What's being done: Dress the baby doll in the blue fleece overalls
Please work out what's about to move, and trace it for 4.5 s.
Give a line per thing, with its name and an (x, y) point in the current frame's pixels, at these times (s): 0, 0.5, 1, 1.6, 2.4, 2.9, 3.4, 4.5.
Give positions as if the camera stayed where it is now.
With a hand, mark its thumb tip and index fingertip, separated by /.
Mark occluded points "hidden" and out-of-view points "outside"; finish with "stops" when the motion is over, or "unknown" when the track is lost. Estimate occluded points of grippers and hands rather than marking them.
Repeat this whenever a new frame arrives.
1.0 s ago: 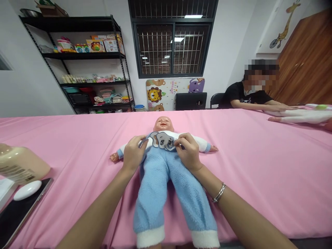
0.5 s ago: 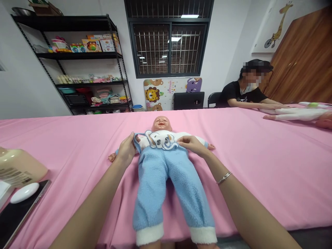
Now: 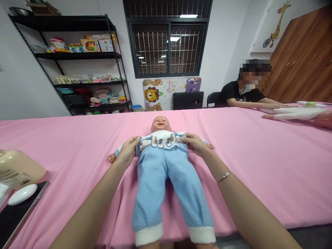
blue fleece overalls: (166, 168) (166, 168) (166, 169) (167, 168) (166, 161) (168, 157) (168, 161) (168, 163)
left hand: (142, 137)/(141, 139) (145, 140)/(144, 141) (144, 139)/(143, 140) (148, 153)/(146, 155) (145, 157)/(147, 151) unknown
right hand: (180, 139)/(181, 139) (183, 139)/(184, 138) (182, 135)/(188, 138) (179, 143)/(184, 148) (179, 144)/(176, 143) (179, 140)/(177, 143) (182, 136)/(178, 138) (181, 137)/(176, 135)

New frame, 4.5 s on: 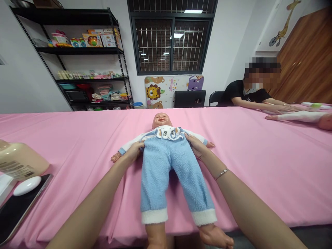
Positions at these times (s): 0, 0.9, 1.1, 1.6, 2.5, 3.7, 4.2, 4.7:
baby doll in white top: (165, 141) (166, 142) (165, 142) (165, 143) (165, 143) (166, 143) (162, 147) (163, 148)
blue fleece overalls: (170, 160) (170, 162) (170, 162) (169, 162) (169, 163) hidden (163, 170) (165, 166)
left hand: (147, 147)/(149, 145) (149, 148)/(151, 146) (149, 148)/(150, 147) (150, 147)/(154, 145) (136, 138)/(135, 135) unknown
right hand: (184, 134)/(179, 133) (180, 137)/(175, 135) (179, 137)/(176, 135) (180, 136)/(176, 135) (183, 138)/(185, 136) (105, 153)/(108, 150) (140, 121)/(138, 113) (133, 133)/(139, 133)

